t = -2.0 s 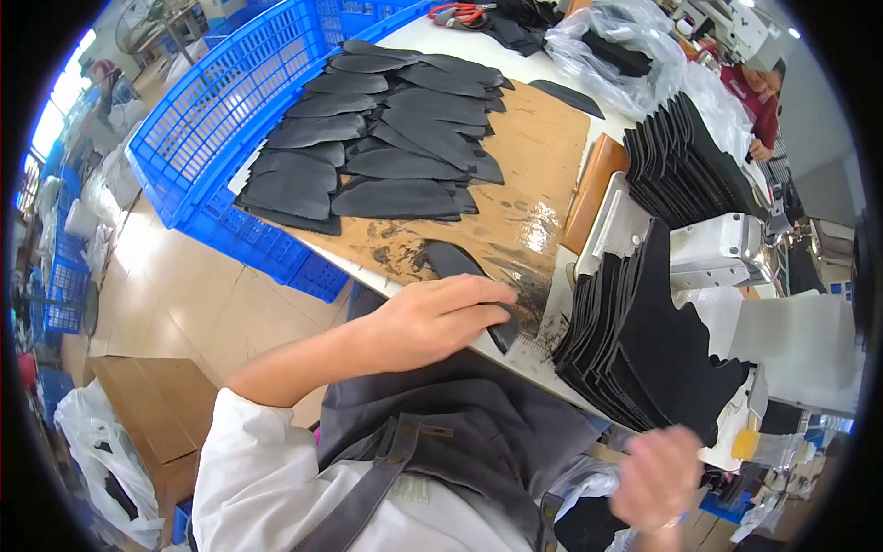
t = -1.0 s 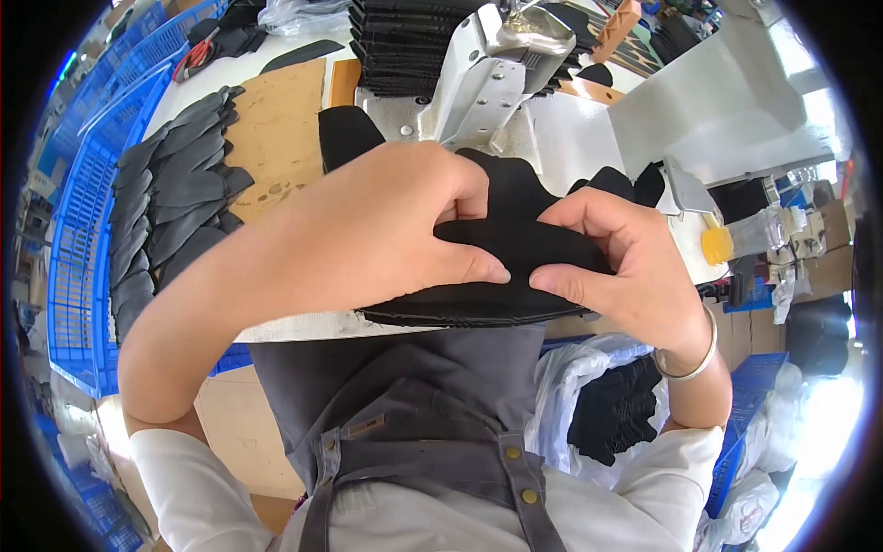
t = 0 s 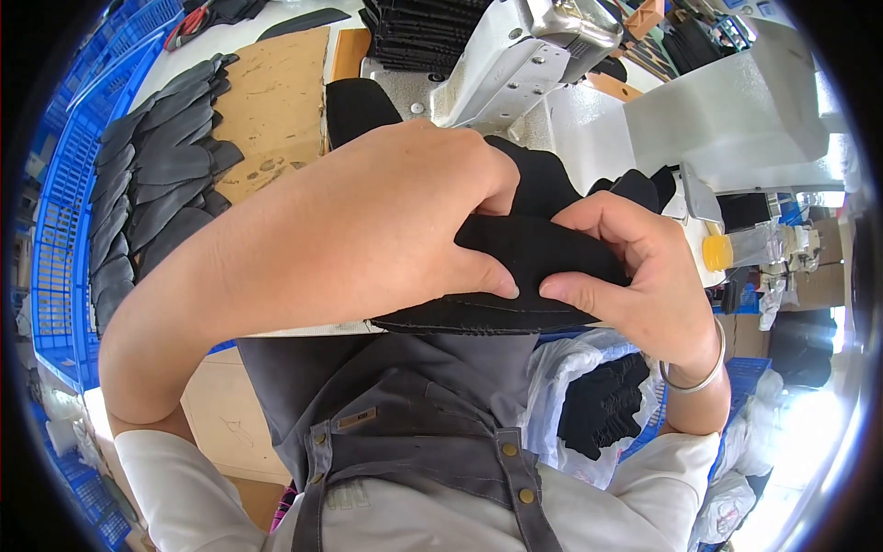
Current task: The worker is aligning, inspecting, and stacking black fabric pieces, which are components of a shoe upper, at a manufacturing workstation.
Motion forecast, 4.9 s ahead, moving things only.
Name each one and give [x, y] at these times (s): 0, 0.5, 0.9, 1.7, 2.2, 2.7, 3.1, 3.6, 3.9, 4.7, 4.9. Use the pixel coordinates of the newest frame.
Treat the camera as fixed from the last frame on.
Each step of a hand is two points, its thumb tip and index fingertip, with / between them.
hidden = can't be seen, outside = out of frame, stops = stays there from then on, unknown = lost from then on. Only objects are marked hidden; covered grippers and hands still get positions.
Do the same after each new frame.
small curved black fabric piece: [531, 255] [521, 253] [514, 252] [548, 270] [549, 275] [546, 270] [573, 263] hidden hidden hidden hidden
large scalloped black shoe upper: [531, 197] [511, 192] [515, 191] [491, 203] [504, 210] [507, 201] [557, 207] outside outside stops
left hand: [493, 285]/[461, 220] [449, 256]/[396, 211] [446, 253]/[390, 222] [459, 370]/[516, 258] unknown
right hand: [547, 286]/[556, 239] [535, 301]/[560, 233] [531, 300]/[562, 229] [583, 255]/[596, 266] [577, 291]/[615, 280] [568, 326]/[580, 252] [652, 259]/[649, 212] [530, 306]/[527, 232] [580, 282]/[559, 253] [590, 294]/[574, 260] [589, 293]/[575, 257]

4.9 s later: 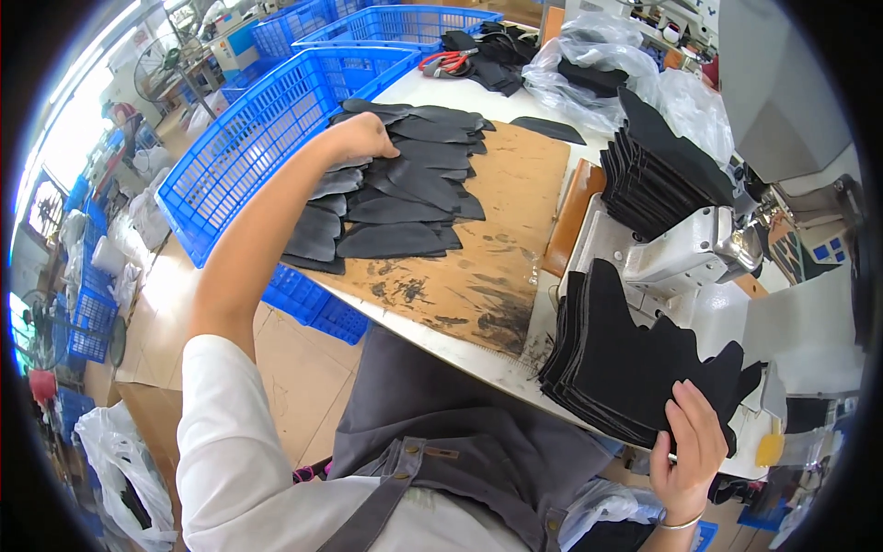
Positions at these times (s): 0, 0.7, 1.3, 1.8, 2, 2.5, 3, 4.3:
small curved black fabric piece: [397, 145] [718, 311] [676, 403] [673, 405] [671, 404] [664, 406] [659, 404] [674, 420]
large scalloped black shoe upper: [637, 362] [637, 362] [680, 367] [672, 368] [670, 367] [665, 369] [663, 367] [657, 364]
left hand: [397, 157]/[379, 158] [731, 355]/[732, 324] [645, 418]/[623, 367] [636, 420]/[617, 373] [634, 417]/[617, 374] [618, 402]/[602, 370] [617, 405]/[599, 374] [563, 460]/[657, 433]
right hand: [671, 433]/[675, 403] [720, 352]/[717, 322] [669, 434]/[683, 410] [663, 429]/[683, 408] [659, 434]/[683, 409] [653, 440]/[686, 408] [656, 439]/[686, 407] [681, 428]/[713, 420]

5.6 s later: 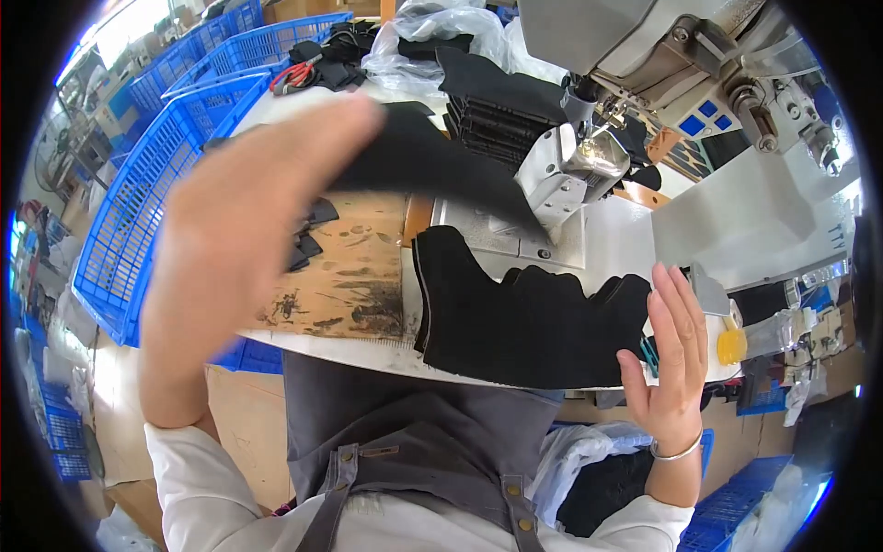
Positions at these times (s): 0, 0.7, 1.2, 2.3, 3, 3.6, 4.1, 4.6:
large scalloped black shoe upper: [428, 159] [560, 93] [536, 85] [536, 85] [536, 85] [536, 85] hidden hidden
small curved black fabric piece: hidden hidden [291, 205] [318, 117] [541, 334] [541, 339] [568, 352] [564, 393]
large scalloped black shoe upper: [531, 327] [531, 327] [531, 327] [531, 327] [531, 327] [531, 327] [547, 307] [532, 324]
left hand: [304, 181]/[359, 113] [523, 106]/[535, 48] [282, 219]/[287, 196] [273, 114]/[274, 108] [515, 327]/[500, 316] [509, 344]/[478, 331] [557, 363]/[522, 363] [531, 417]/[502, 401]
right hand: [627, 348]/[648, 292] [599, 348]/[598, 307] [615, 355]/[611, 317] [534, 313]/[588, 163] [571, 347]/[561, 319] [568, 364]/[567, 305] [589, 359]/[584, 307] [587, 407]/[578, 348]

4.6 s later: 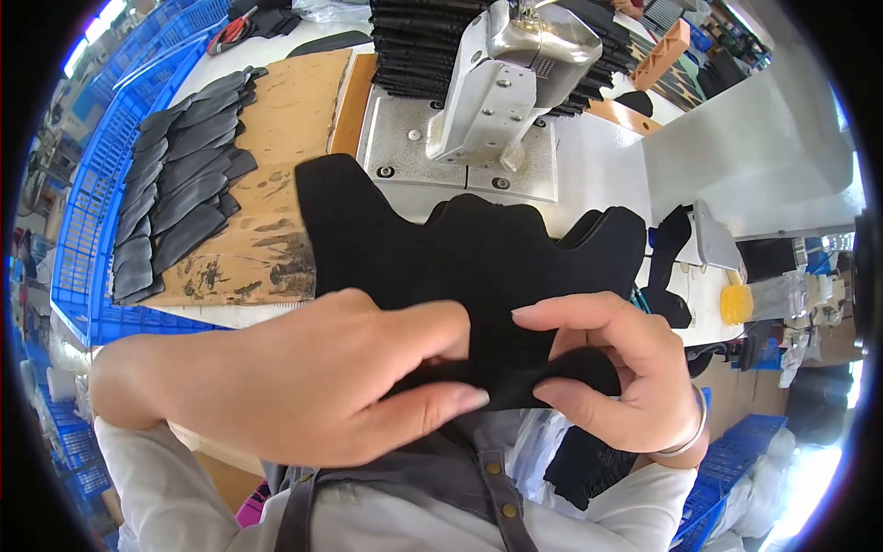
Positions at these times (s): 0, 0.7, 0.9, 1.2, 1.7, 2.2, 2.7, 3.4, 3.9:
small curved black fabric piece: [508, 379] [515, 283] [519, 284] [515, 285] [511, 284] [510, 277] [520, 285] [523, 297] [541, 304]
large scalloped black shoe upper: [476, 276] [513, 228] [517, 230] [516, 233] [505, 224] [500, 224] [505, 237] [496, 250] [510, 237]
left hand: [457, 412]/[418, 387] [482, 313]/[436, 257] [485, 315]/[442, 255] [481, 322]/[447, 257] [469, 314]/[443, 251] [437, 282]/[388, 244] [435, 313]/[459, 243] [448, 382]/[497, 311] [466, 391]/[506, 303]
right hand: [545, 396]/[528, 316] [535, 337]/[540, 251] [539, 338]/[544, 257] [542, 343]/[542, 260] [519, 344]/[518, 246] [523, 341]/[520, 232] [517, 337]/[519, 229] [564, 310]/[571, 268] [588, 314]/[596, 272]

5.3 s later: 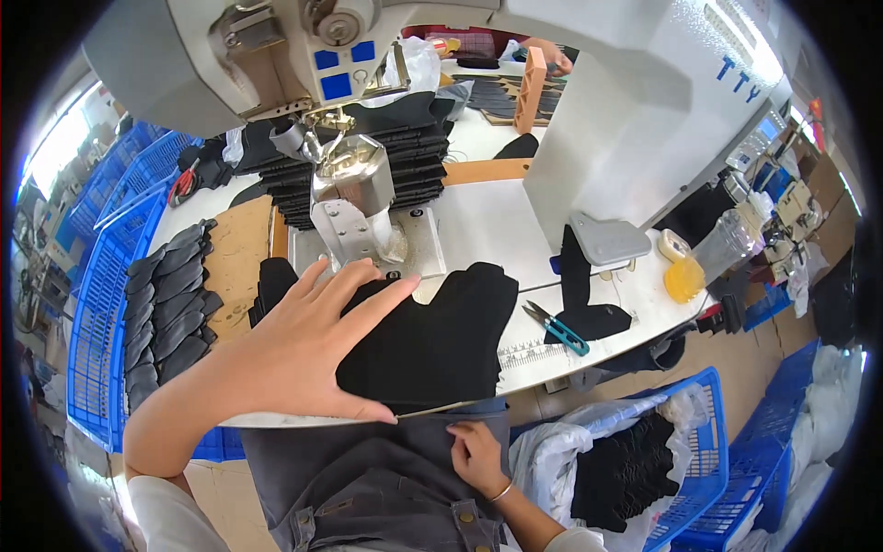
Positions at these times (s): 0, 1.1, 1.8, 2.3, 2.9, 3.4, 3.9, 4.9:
large scalloped black shoe upper: [407, 342] [392, 117] [288, 142] [334, 123] [338, 116] [338, 116] hidden hidden
small curved black fabric piece: hidden hidden hidden hidden [185, 276] [185, 276] [184, 277] [135, 354]
left hand: [388, 417]/[410, 281] [294, 97]/[275, 83] [282, 71]/[283, 82] [274, 98]/[255, 112] [190, 275]/[185, 265] [205, 276]/[209, 266] [185, 265]/[186, 257] [131, 329]/[164, 297]
right hand: [460, 440]/[455, 427] [447, 441]/[441, 432] [453, 439]/[445, 433] [459, 435]/[450, 431] [463, 432]/[454, 427] [463, 433]/[455, 429] [451, 435]/[446, 429] [308, 473]/[292, 361]

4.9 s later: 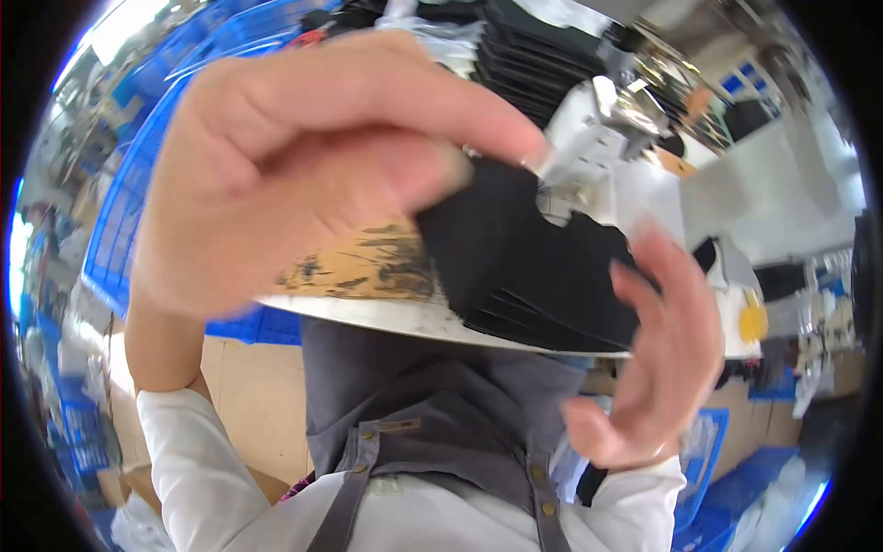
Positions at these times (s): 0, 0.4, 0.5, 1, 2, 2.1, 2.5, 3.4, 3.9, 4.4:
small curved black fabric piece: [476, 221] [621, 287] [604, 284] [597, 294] [589, 293] [585, 290] [576, 287] [578, 294] [619, 313] [620, 314]
large scalloped black shoe upper: [573, 276] [573, 276] [573, 276] [573, 276] [586, 264] [584, 259] [589, 259] [573, 259] [583, 250] [588, 262]
left hand: [423, 163]/[491, 139] [593, 220]/[589, 227] [599, 241]/[563, 266] [564, 317]/[511, 273] [551, 310]/[507, 262] [547, 301]/[507, 263] [543, 290]/[509, 262] [506, 295]/[523, 239] [537, 386]/[601, 294] [527, 394]/[584, 343]
right hand: [560, 413]/[630, 291] [620, 303]/[616, 291] [615, 308]/[614, 301] [594, 326]/[604, 311] [584, 336]/[609, 305] [584, 338]/[611, 311] [587, 337]/[615, 310] [587, 334]/[613, 317] [628, 314]/[640, 336] [626, 330]/[646, 343]

